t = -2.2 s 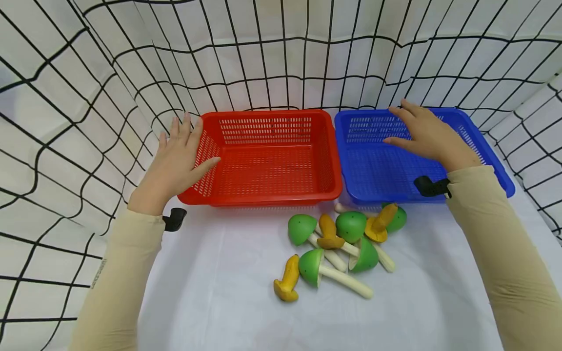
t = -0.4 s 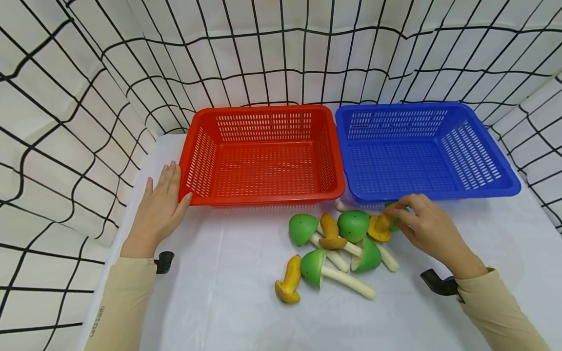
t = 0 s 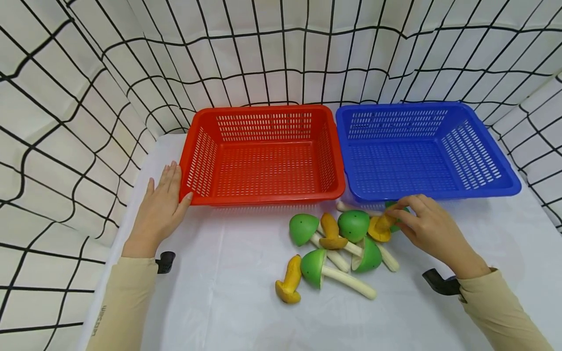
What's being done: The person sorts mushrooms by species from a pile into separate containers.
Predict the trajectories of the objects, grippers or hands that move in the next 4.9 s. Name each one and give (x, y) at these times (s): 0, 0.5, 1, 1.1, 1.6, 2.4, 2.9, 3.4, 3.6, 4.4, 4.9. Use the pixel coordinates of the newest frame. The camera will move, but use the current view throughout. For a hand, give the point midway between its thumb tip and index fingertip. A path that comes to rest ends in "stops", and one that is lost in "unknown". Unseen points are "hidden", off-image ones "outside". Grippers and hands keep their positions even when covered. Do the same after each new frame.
yellow toy mushroom with brown cap: (382, 226) (385, 227) (392, 219) (391, 216) (389, 185) (381, 174) (378, 182) (390, 183) (395, 179) stops
right hand: (381, 217) (385, 224) (396, 221) (397, 217) (393, 189) (383, 174) (378, 179) (382, 177) (382, 182) (370, 214) (334, 241)

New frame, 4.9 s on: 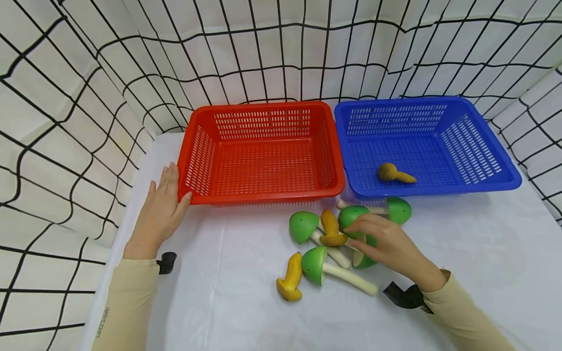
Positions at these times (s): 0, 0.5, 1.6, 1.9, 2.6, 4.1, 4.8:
yellow toy mushroom with brown cap: (331, 229) (330, 229) (331, 225) (329, 224) (335, 220) (369, 183) (378, 174)
right hand: (334, 239) (324, 242) (328, 241) (324, 238) (334, 235) (366, 196) (374, 184)

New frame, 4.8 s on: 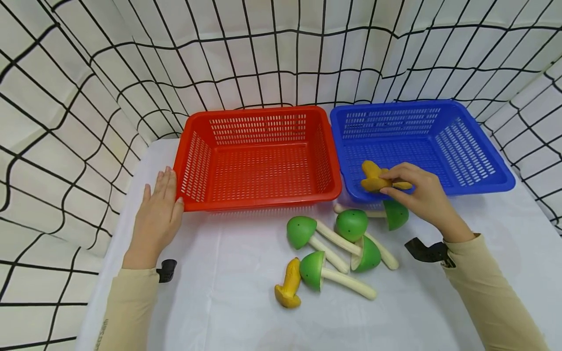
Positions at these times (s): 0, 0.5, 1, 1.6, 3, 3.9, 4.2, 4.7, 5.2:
right hand: (371, 187) (367, 182) (365, 184) (365, 185) (361, 216) (282, 302) (275, 302) (275, 300) (277, 304)

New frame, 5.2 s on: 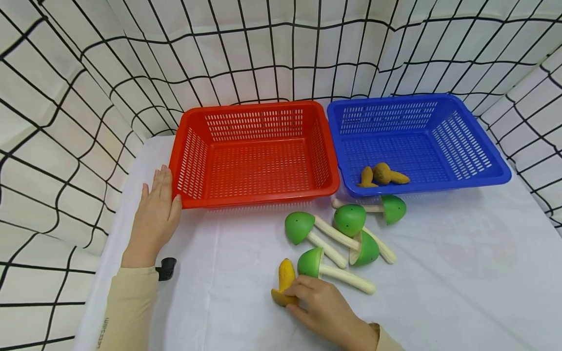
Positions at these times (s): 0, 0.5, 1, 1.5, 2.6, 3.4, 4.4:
yellow toy mushroom with brown cap: (285, 284) (291, 283) (319, 258) (344, 233) (377, 174) (367, 170) (363, 175)
right hand: (276, 300) (287, 295) (318, 271) (343, 248) (378, 188) (361, 174) (356, 173)

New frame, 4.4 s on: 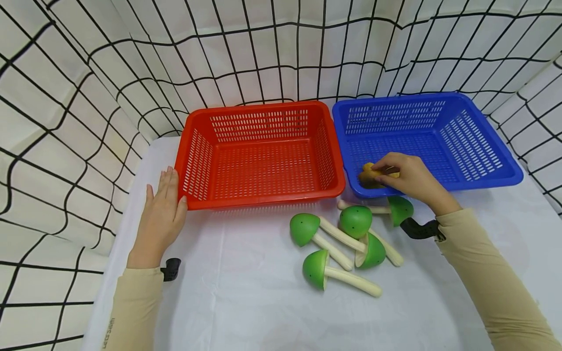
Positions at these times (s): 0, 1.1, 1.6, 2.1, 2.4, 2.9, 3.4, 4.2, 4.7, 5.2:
right hand: (362, 174) (412, 169) (476, 151) (472, 147) stops

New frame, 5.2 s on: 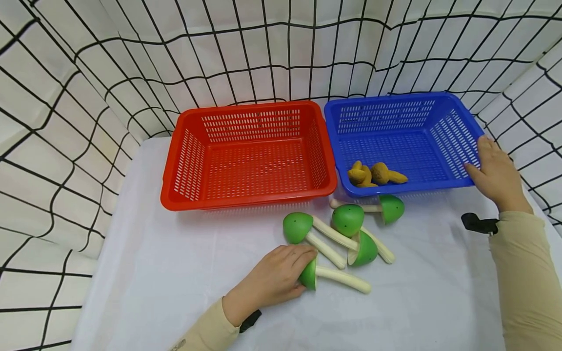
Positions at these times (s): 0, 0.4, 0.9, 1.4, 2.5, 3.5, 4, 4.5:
green-capped toy mushroom with long white stem: (324, 273) (319, 269) (302, 245) (297, 229) (254, 168) (255, 181) stops
left hand: (299, 267) (291, 262) (273, 245) (262, 230) (230, 172) stops

